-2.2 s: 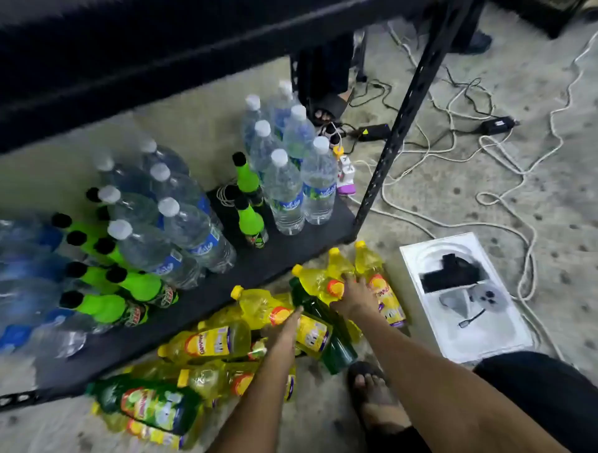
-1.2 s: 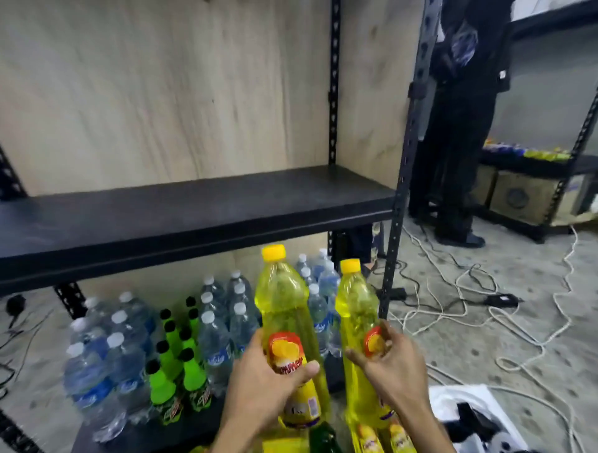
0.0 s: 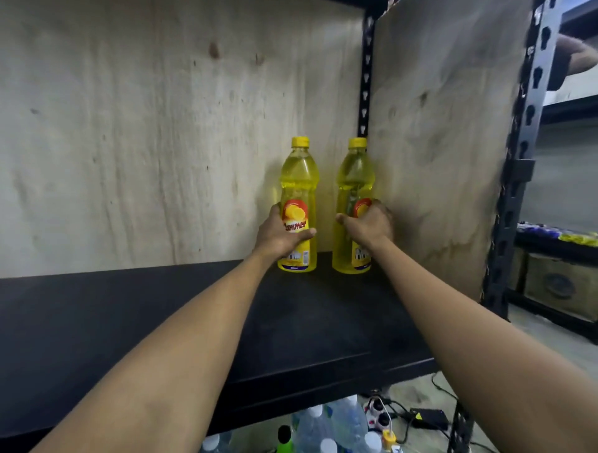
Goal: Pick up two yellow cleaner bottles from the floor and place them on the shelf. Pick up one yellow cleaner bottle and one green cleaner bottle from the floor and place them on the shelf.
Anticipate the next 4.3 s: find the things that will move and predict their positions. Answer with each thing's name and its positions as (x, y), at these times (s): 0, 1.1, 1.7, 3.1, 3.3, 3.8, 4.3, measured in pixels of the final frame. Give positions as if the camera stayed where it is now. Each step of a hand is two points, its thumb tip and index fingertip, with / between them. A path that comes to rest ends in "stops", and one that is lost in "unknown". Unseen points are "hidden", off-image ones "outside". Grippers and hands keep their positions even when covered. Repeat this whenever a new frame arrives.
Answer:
yellow cleaner bottle: hidden outside outside (303, 190) (306, 188) (340, 215) (336, 216)
green cleaner bottle: hidden outside outside (405, 215) (384, 206) (390, 216) (394, 207)
left hand: (316, 230)/(286, 209) outside outside (375, 290)/(262, 181) (351, 241)/(277, 180) (363, 272)/(309, 203) outside
right hand: (336, 213)/(364, 207) outside outside (399, 244)/(444, 210) (368, 221)/(410, 206) (374, 235)/(413, 220) outside

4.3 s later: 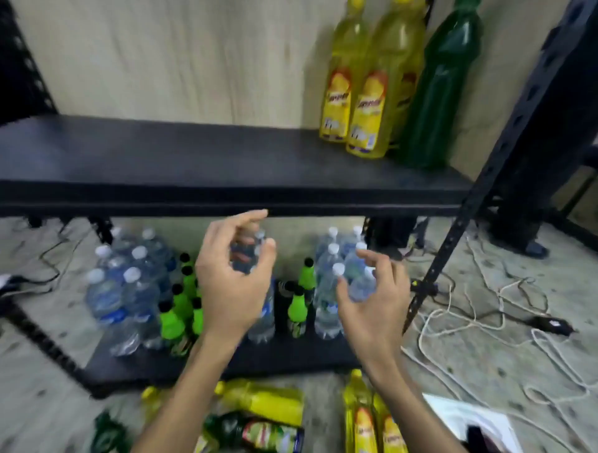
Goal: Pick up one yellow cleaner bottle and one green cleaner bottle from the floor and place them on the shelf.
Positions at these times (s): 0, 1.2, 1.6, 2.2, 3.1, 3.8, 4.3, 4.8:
yellow cleaner bottle: hidden (170, 427) (180, 339) (356, 40) (342, 60) stops
green cleaner bottle: (257, 433) (255, 440) (276, 373) (431, 71) (427, 75) stops
yellow cleaner bottle: outside outside outside outside outside outside outside (40, 297)
green cleaner bottle: (109, 435) (109, 435) (109, 435) (109, 435) (109, 435) outside outside (186, 275)
left hand: (268, 239)/(262, 213) (189, 421)/(161, 442) (204, 357)/(165, 337) (390, 72)/(341, 38) (139, 215)/(111, 182) outside outside (107, 313)/(58, 256)
right hand: (340, 279)/(355, 254) outside/(264, 424) (255, 401)/(286, 363) (402, 82)/(454, 59) (208, 274)/(230, 247) outside/(116, 442) outside/(113, 437) (139, 301)/(197, 240)

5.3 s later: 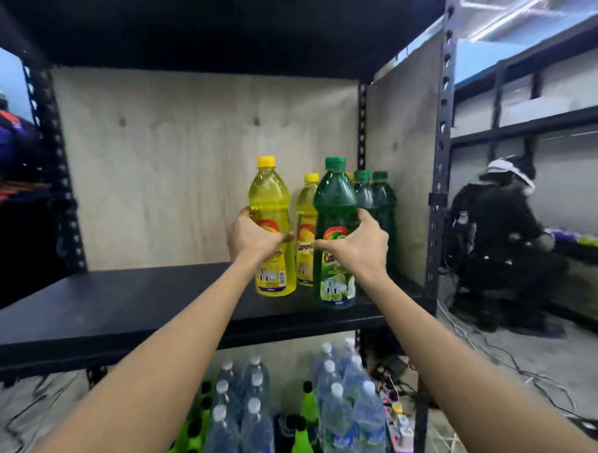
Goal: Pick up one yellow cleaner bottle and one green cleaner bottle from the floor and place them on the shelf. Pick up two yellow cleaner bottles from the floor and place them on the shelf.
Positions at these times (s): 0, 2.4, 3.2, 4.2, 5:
yellow cleaner bottle: (271, 228) hidden (285, 237) hidden hidden
green cleaner bottle: (335, 234) hidden (314, 230) stops
yellow cleaner bottle: hidden outside (225, 341) (257, 229) hidden
yellow cleaner bottle: hidden outside (329, 331) (273, 237) hidden
left hand: (299, 228)/(262, 213) outside (257, 334)/(220, 317) (274, 227)/(265, 227) outside
right hand: (309, 239)/(347, 215) outside (305, 351)/(334, 309) (257, 244)/(293, 235) outside

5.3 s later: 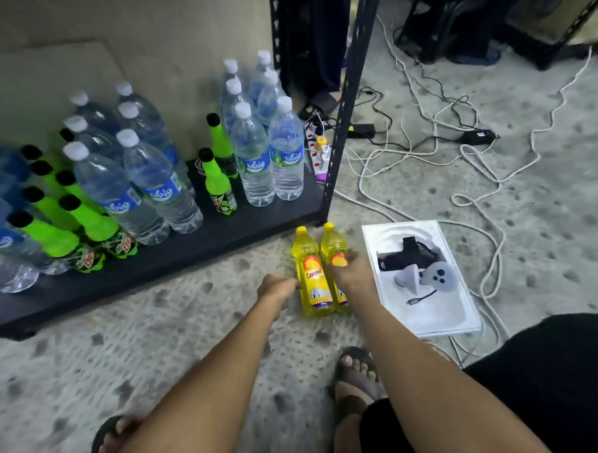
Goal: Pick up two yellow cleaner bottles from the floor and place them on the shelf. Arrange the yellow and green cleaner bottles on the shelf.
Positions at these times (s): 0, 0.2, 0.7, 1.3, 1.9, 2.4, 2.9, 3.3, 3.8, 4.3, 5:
yellow cleaner bottle: (312, 273) (312, 273) (311, 271) (255, 276) hidden hidden outside hidden hidden hidden hidden
yellow cleaner bottle: (337, 266) (337, 265) (337, 270) (316, 253) hidden hidden hidden hidden hidden hidden hidden
left hand: (301, 286)/(295, 287) (312, 274)/(302, 277) (326, 277)/(307, 275) (271, 297)/(246, 279) unknown
right hand: (326, 262)/(338, 261) (327, 244)/(342, 242) (324, 258)/(337, 260) (306, 257)/(319, 246) unknown

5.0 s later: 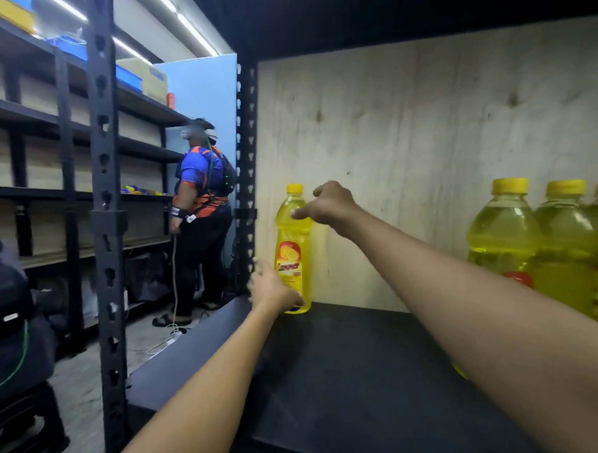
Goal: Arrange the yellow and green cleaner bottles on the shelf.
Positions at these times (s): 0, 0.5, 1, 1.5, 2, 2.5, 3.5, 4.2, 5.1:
yellow cleaner bottle: outside outside outside outside outside outside outside (263, 286) (255, 288)
yellow cleaner bottle: (505, 266) (505, 266) (479, 276) (282, 260) (273, 261) stops
left hand: (306, 299)/(260, 260) (559, 351)/(461, 298) (526, 344)/(429, 287) (307, 312)/(256, 271) (296, 318)/(249, 266) (536, 325)/(511, 286) outside/(592, 340) (301, 331)/(256, 304) (509, 321)/(501, 282)
right hand: (290, 217)/(313, 202) (497, 217)/(540, 177) (439, 239)/(481, 203) (255, 220)/(289, 215) (248, 227)/(287, 209) outside outside (251, 238)/(284, 201) (543, 213)/(597, 175)

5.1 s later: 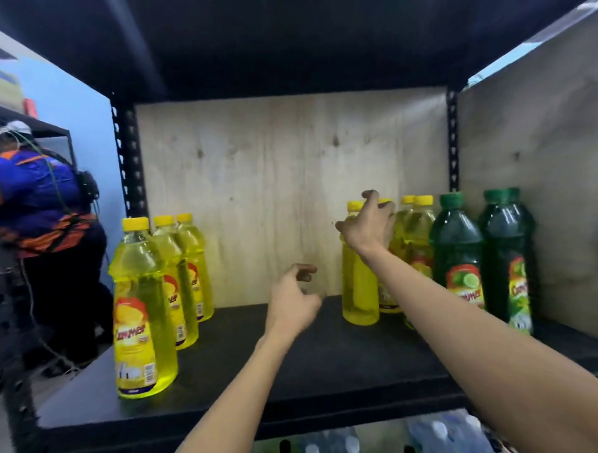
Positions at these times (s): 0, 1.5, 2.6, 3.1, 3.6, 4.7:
green cleaner bottle: (457, 264) (457, 264) (457, 264) (460, 275) (392, 255) (319, 251)
yellow cleaner bottle: (360, 265) (294, 261) (261, 263) stops
left hand: (322, 294)/(318, 271) (312, 297)/(277, 267) (338, 285)/(339, 270) (482, 321)/(430, 293) (412, 303)/(381, 280) (333, 278)/(319, 249)
right hand: (340, 224)/(364, 200) (272, 227)/(295, 225) (342, 230)/(345, 217) (436, 241)/(465, 210) (365, 227)/(388, 205) (349, 227)/(352, 201)

